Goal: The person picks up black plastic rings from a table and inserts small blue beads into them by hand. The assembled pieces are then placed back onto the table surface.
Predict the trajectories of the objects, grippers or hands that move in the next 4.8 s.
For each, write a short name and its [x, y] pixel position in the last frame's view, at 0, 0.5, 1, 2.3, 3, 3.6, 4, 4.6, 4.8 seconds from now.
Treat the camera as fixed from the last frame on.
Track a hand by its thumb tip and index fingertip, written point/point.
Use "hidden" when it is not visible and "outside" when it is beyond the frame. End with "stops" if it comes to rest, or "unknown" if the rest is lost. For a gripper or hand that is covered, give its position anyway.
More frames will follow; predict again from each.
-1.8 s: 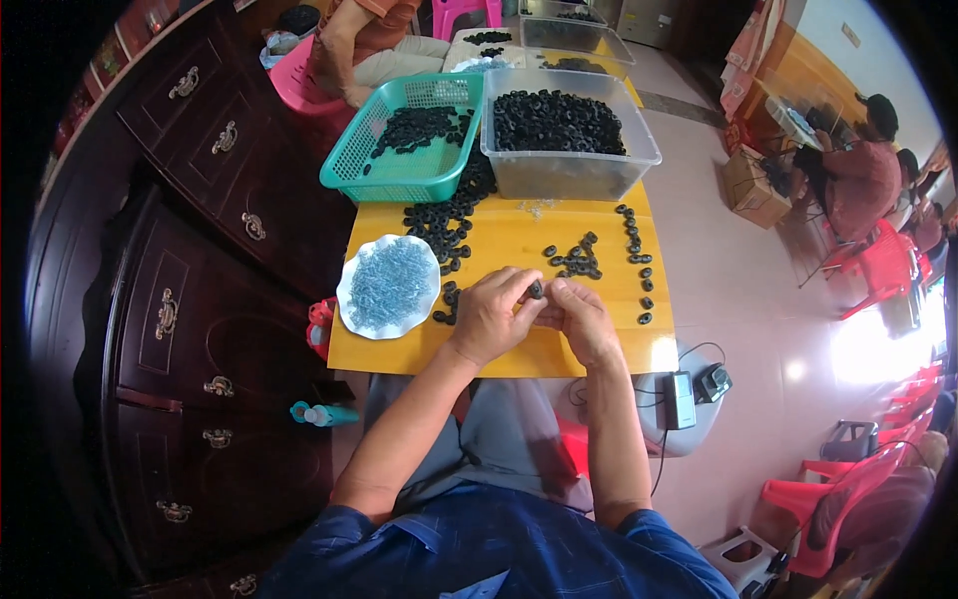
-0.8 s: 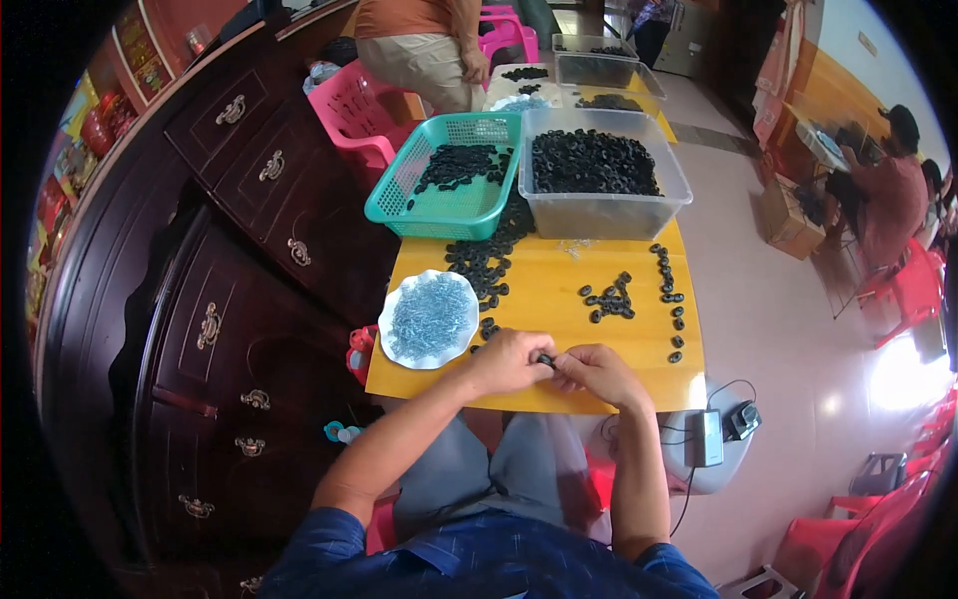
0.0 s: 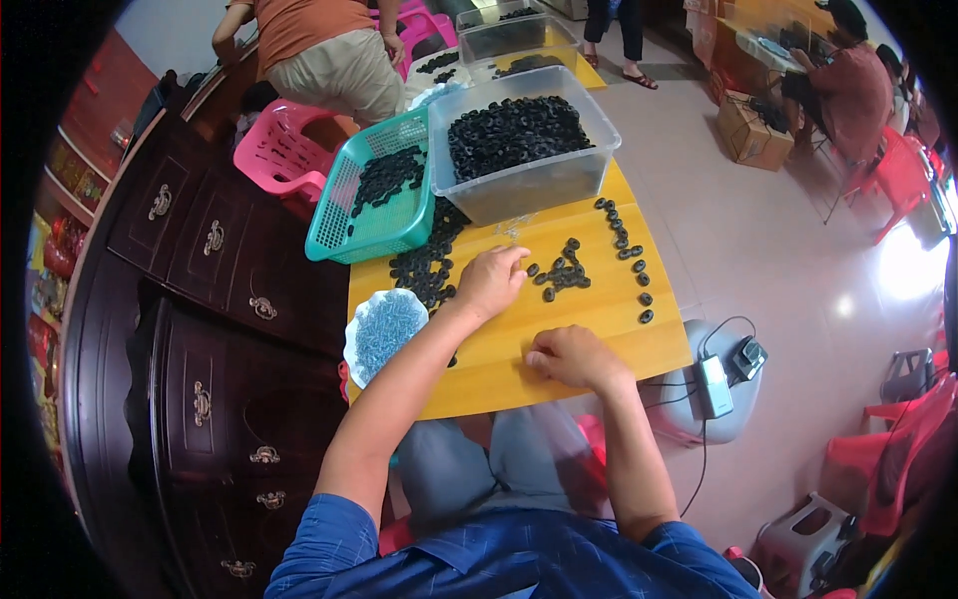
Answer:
black plastic oval ring: [533, 270] [533, 271] [506, 339] [502, 332] [511, 339] [514, 343] [502, 333] stops
left hand: [522, 272]/[525, 252] [535, 281]/[535, 268] [514, 342]/[508, 331] [516, 336]/[508, 327] [519, 343]/[516, 332] [514, 347]/[517, 338] [502, 338]/[504, 330] stops
right hand: [531, 357]/[539, 359] [534, 353]/[541, 354] [551, 271]/[557, 268] [534, 307]/[536, 307] [528, 334]/[529, 333] [521, 346]/[532, 337] [573, 295]/[573, 288] [575, 297]/[575, 291] [576, 297]/[578, 294]

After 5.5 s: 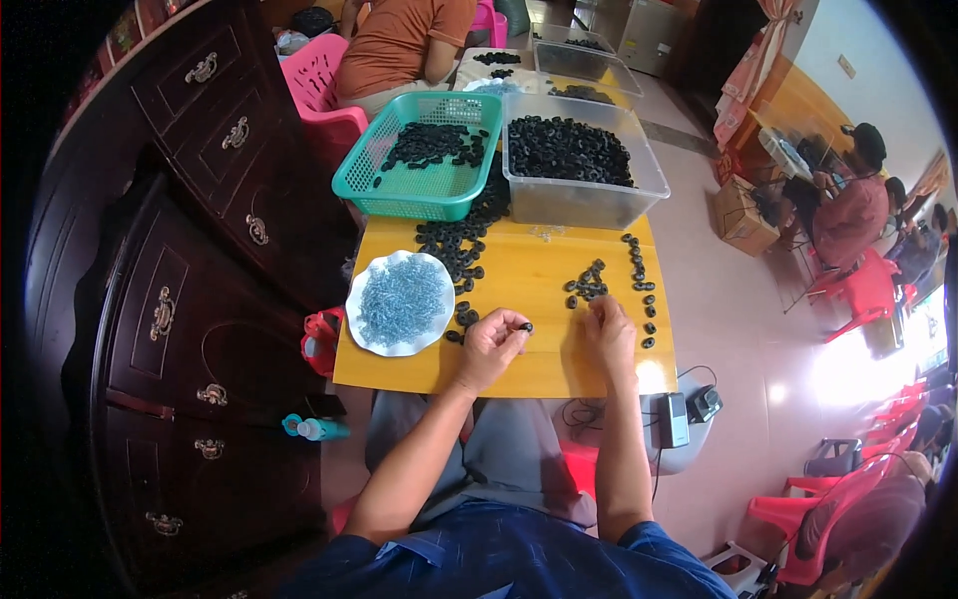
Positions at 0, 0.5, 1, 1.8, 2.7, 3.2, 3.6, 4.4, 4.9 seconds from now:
black plastic oval ring: hidden [549, 323] [536, 331] [529, 327] [530, 323] hidden hidden hidden hidden
left hand: [524, 332]/[526, 326] [525, 334]/[529, 324] [525, 335]/[532, 324] [521, 327]/[526, 322] [528, 342]/[523, 301] [537, 344]/[535, 320] stops
right hand: [589, 316]/[594, 308] [557, 319]/[554, 319] [544, 325]/[543, 326] [535, 326]/[540, 331] [535, 327]/[535, 338] [529, 331]/[530, 339] [530, 332]/[529, 339] [538, 328]/[533, 346] [540, 326]/[535, 346]

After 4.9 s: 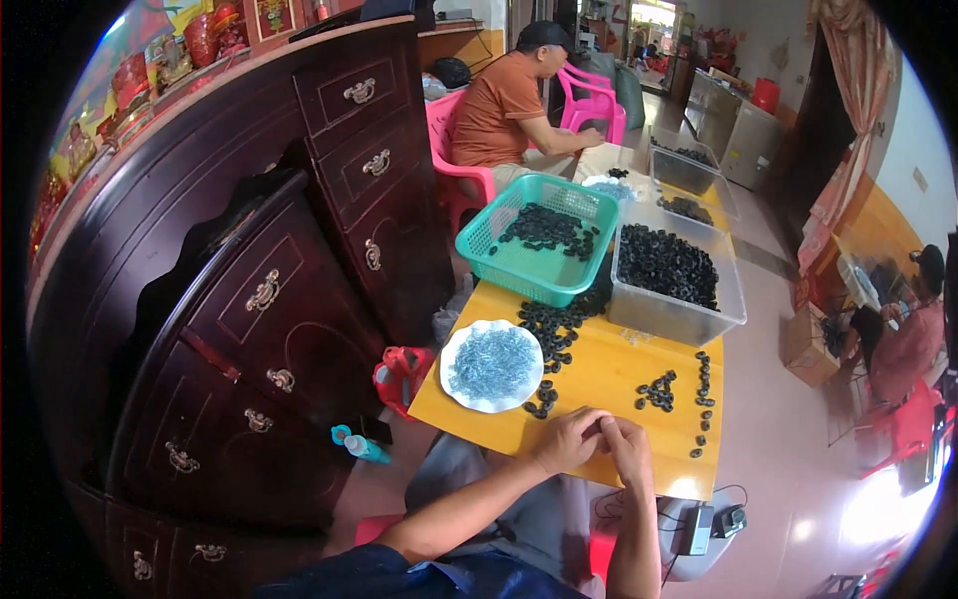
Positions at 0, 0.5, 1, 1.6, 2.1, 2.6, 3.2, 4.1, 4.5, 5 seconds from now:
right hand: [607, 417]/[596, 434] [616, 410]/[610, 421] [577, 261]/[584, 253] [676, 388]/[676, 383] [659, 403]/[661, 394] [666, 406]/[668, 403] [615, 418]/[619, 421] [637, 342]/[638, 339] [632, 355]/[639, 354] [639, 355]/[644, 354]

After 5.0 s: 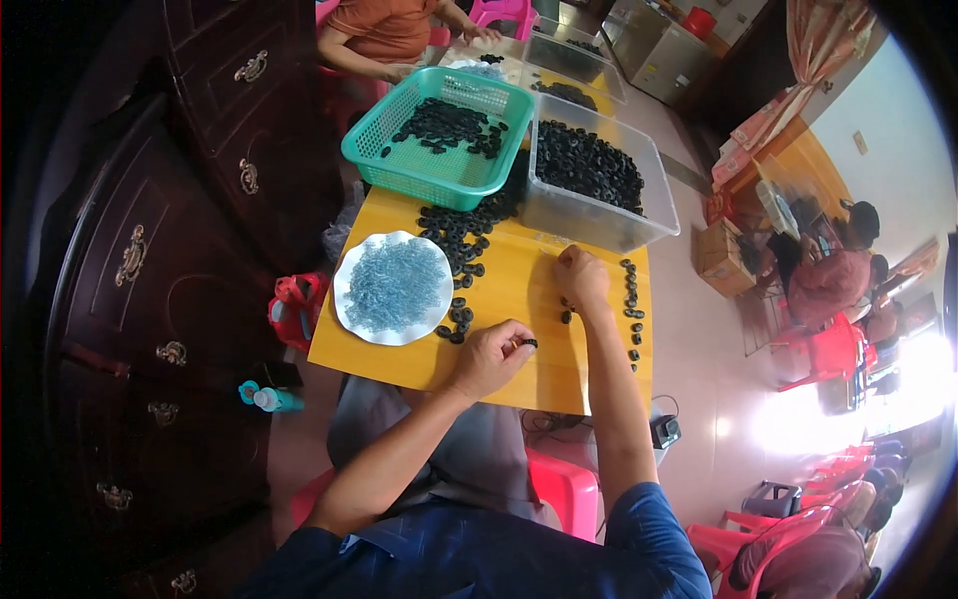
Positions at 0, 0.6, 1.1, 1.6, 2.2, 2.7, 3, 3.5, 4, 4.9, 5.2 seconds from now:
black plastic oval ring: [530, 343] [525, 340] [522, 336] hidden hidden hidden hidden hidden [510, 327] stops
left hand: [529, 347]/[526, 340] [523, 341]/[524, 339] [521, 345]/[522, 333] [518, 339]/[520, 335] [518, 335]/[515, 340] [519, 335]/[515, 340] [519, 336]/[517, 340] [517, 332]/[514, 333] [511, 332]/[517, 319] [512, 336]/[515, 326] [507, 327]/[508, 318]
right hand: [560, 263]/[565, 262] [567, 289]/[563, 293] [536, 329]/[531, 329] [531, 338]/[529, 336] [534, 334]/[535, 334] [595, 332]/[598, 328] [547, 333]/[546, 330] [534, 335]/[533, 331] [551, 329]/[550, 324] [544, 334]/[544, 332] [541, 337]/[540, 333]

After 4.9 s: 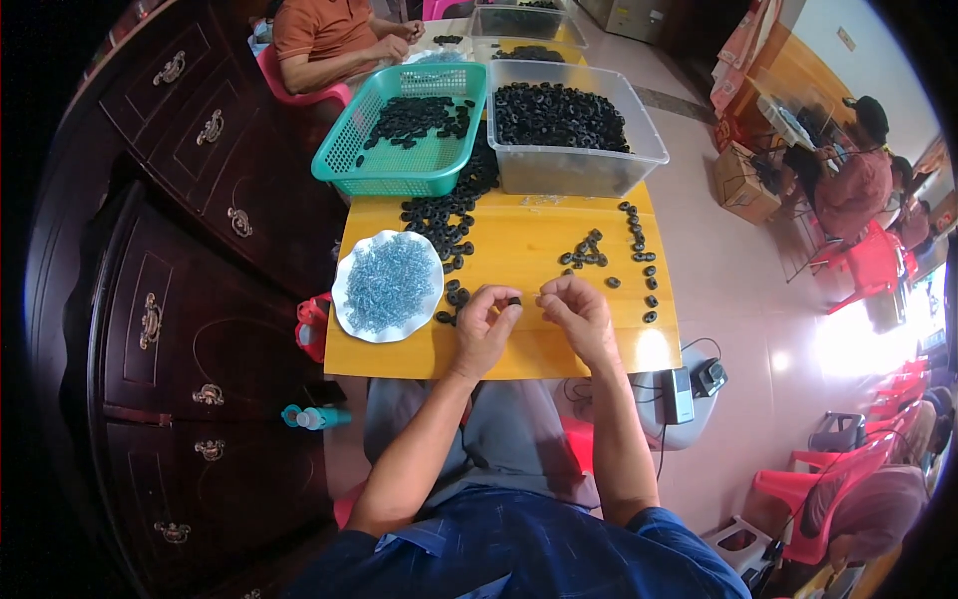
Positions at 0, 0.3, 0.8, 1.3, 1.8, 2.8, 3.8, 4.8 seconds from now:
black plastic oval ring: hidden hidden hidden hidden hidden [586, 260] [542, 309] [532, 313]
right hand: [545, 298]/[545, 295] [541, 301]/[540, 297] [535, 306]/[535, 304] [537, 310]/[538, 306] [593, 271]/[590, 263] [590, 267]/[586, 262] [550, 305]/[544, 299] [540, 313]/[541, 314]

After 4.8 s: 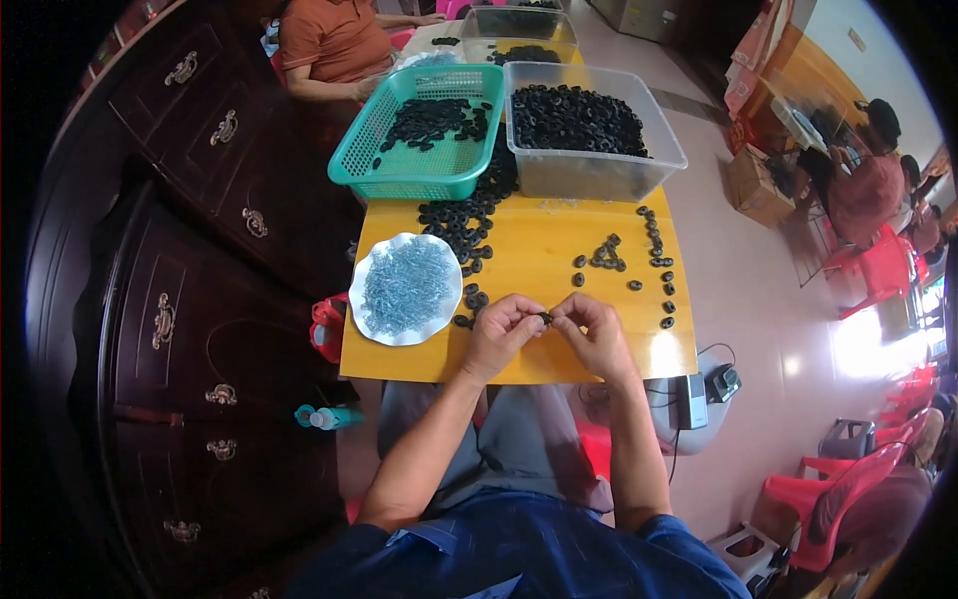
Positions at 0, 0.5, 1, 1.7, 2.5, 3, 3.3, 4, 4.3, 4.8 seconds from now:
black plastic oval ring: [635, 285] [635, 285] [635, 285] [635, 285] [635, 285] [635, 285] [632, 288] [521, 329] [516, 319] [506, 312]
left hand: [537, 319]/[539, 313] [533, 313]/[540, 305] [556, 316]/[560, 285] [556, 317]/[557, 296] [515, 222]/[519, 210] [614, 268]/[617, 257] [625, 294]/[624, 286] [517, 327]/[518, 318] [510, 317]/[511, 311] [498, 309]/[502, 300]
right hand: [558, 319]/[558, 320] [553, 316]/[554, 314] [562, 299]/[551, 306] [575, 296]/[550, 307] [564, 311]/[565, 309] [563, 320]/[565, 324] [559, 333]/[560, 333] [615, 283]/[618, 279] [626, 249]/[630, 246] [617, 251]/[626, 247]

